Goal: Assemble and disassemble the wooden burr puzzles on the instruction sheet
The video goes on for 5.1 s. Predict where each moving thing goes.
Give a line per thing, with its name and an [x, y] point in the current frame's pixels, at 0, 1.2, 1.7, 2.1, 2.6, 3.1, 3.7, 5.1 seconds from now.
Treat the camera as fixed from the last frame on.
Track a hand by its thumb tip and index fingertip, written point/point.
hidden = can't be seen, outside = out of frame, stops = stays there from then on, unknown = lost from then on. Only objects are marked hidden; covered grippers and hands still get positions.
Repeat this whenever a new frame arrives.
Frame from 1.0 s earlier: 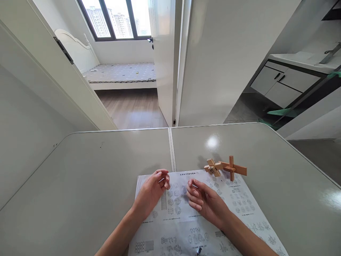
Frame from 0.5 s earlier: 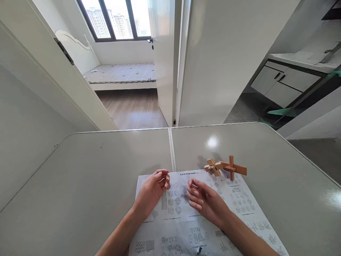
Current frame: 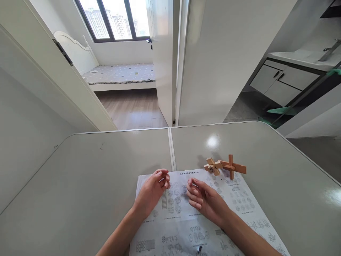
wooden slat with side notch, marked 1: [231, 167] [231, 167] [231, 167] [231, 167] [231, 167] [231, 161] [233, 161] [237, 161]
right hand: [194, 180]/[191, 187] [193, 180]/[191, 186] [211, 175]/[218, 192] [224, 168]/[227, 187] [237, 161]/[234, 179] [236, 160]/[234, 176] [237, 159]/[235, 174] [235, 159]/[230, 161]

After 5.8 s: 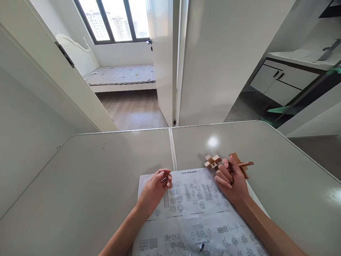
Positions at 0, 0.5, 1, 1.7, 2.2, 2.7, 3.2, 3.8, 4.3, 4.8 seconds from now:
wooden slat with side notch, marked 1: [243, 165] [227, 180] [204, 195] [197, 214] [198, 213] [187, 197] [185, 190] [186, 191] [188, 192] [189, 190]
wooden slat with closed slot, marked 2: [239, 164] [218, 180] [201, 191] [201, 216] [201, 218] [191, 200] [189, 192] [189, 191] [186, 190] [167, 177]
wooden slat with C-shaped notch, marked 3: hidden [219, 187] [207, 193] [195, 224] [193, 229] [184, 207] [185, 197] [187, 196] [186, 194] [166, 177]
left hand: [165, 173]/[169, 174] [165, 172]/[169, 175] [175, 182]/[180, 184] [190, 207]/[187, 211] [191, 206]/[187, 212] [179, 188]/[177, 197] [178, 182]/[174, 193] [178, 183]/[175, 193] [176, 181]/[173, 191] [156, 170]/[158, 182]
right hand: [231, 157]/[228, 168] [197, 181]/[202, 191] [193, 193]/[197, 202] [188, 201]/[203, 213] [189, 203]/[204, 214] [189, 206]/[186, 189] [186, 209]/[192, 176] [186, 208]/[192, 180] [187, 208]/[193, 181] [187, 207]/[195, 178]

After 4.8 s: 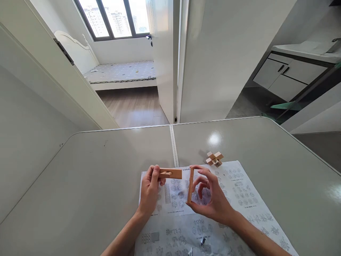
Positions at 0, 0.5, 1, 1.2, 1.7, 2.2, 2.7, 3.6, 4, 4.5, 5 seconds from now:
wooden slat with side notch, marked 1: [190, 186] [183, 191] [181, 192] [183, 198] stops
wooden slat with closed slot, marked 2: [168, 174] [171, 172] [175, 167] [178, 169] [184, 177] [183, 180] stops
wooden slat with C-shaped notch, marked 3: [167, 174] [169, 172] [174, 171] [182, 174] [188, 181] [187, 185] stops
left hand: [158, 167]/[159, 178] [159, 167]/[162, 176] [166, 169]/[168, 175] [173, 174]/[171, 179] [180, 185]/[178, 186] [179, 186]/[180, 172] [179, 187]/[178, 171] [180, 186]/[179, 170] [179, 186]/[179, 171] stops
right hand: [188, 203]/[196, 174] [187, 206]/[181, 180] [185, 208]/[179, 183] [189, 198]/[185, 185] [191, 191]/[194, 200] [191, 193]/[204, 201] [191, 193]/[203, 201] [192, 193]/[201, 204] [191, 193]/[201, 204] [192, 193]/[200, 204] [191, 194]/[203, 203]

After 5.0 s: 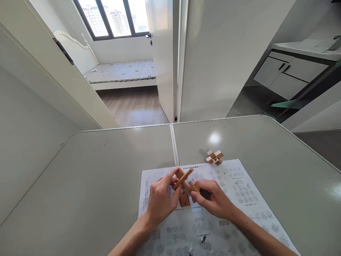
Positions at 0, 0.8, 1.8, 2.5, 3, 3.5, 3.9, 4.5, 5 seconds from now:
wooden slat with closed slot, marked 2: [183, 178] [190, 185] [187, 183] [180, 174] [181, 174] [180, 185] [179, 204] [178, 202] [176, 205]
wooden slat with C-shaped notch, marked 3: [188, 183] [195, 203] [191, 199] [187, 186] [188, 187] [189, 195] [188, 199] [188, 198] [188, 202]
left hand: [179, 184]/[180, 171] [181, 192]/[187, 183] [181, 189]/[186, 182] [176, 179]/[178, 170] [176, 180]/[179, 171] [179, 188]/[186, 180] [170, 192]/[187, 186] [174, 198]/[181, 190] [172, 200]/[178, 194]
right hand: [191, 192]/[203, 202] [195, 185]/[188, 182] [193, 185]/[189, 180] [190, 195]/[203, 200] [192, 196]/[205, 201] [195, 202]/[204, 212] [198, 197]/[201, 210] [197, 195]/[199, 207] [196, 201]/[201, 215]

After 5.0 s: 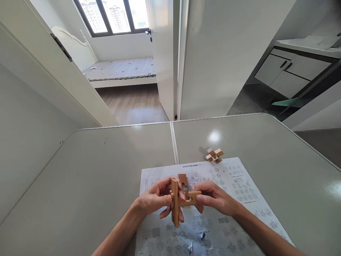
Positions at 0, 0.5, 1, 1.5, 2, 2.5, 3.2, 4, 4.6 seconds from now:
wooden slat with side notch, marked 1: [184, 186] [184, 186] [184, 186] [184, 186] [184, 186] [184, 190] [178, 190] [158, 170] [155, 170]
wooden slat with closed slot, marked 2: [175, 203] [173, 202] [170, 185] [175, 192] [175, 191] [175, 192] [171, 190] [146, 174] [146, 177]
wooden slat with C-shaped notch, marked 3: [188, 199] [188, 197] [190, 184] [192, 173] [195, 190] [193, 192] [185, 195] [166, 172] [156, 161]
left hand: [171, 198]/[178, 191] [172, 196]/[177, 189] [168, 173]/[174, 174] [180, 177]/[182, 181] [176, 174]/[178, 175] [176, 175]/[178, 177] [185, 186]/[184, 179] [172, 173]/[169, 165] [171, 173]/[173, 170]
right hand: [196, 198]/[200, 212] [197, 195]/[201, 208] [199, 182]/[202, 196] [203, 169]/[199, 175] [195, 173]/[199, 185] [193, 178]/[191, 178] [194, 182]/[188, 179] [198, 176]/[194, 178] [197, 176]/[194, 178]

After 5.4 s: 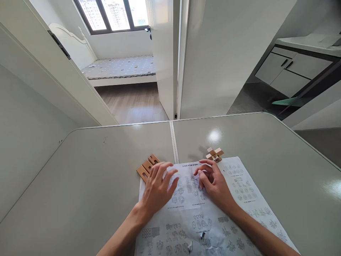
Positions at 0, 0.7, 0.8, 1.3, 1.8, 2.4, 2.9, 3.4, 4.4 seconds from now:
small light wooden burr puzzle: [215, 154] [214, 155] [215, 155] [203, 158] [188, 181] [182, 184] [182, 185] [181, 189] [181, 194]
left hand: [175, 177]/[177, 173] [181, 184]/[183, 186] [181, 183]/[183, 185] [182, 182]/[184, 184] [189, 199]/[182, 167] [188, 202]/[185, 172] [188, 199]/[186, 175] [187, 197]/[188, 184] [185, 197]/[191, 188]
right hand: [200, 170]/[199, 165] [207, 161]/[211, 155] [207, 161]/[211, 155] [200, 172]/[201, 169] [195, 199]/[200, 203] [192, 191]/[188, 183] [189, 189]/[187, 185] [188, 192]/[188, 191] [189, 197]/[187, 194]

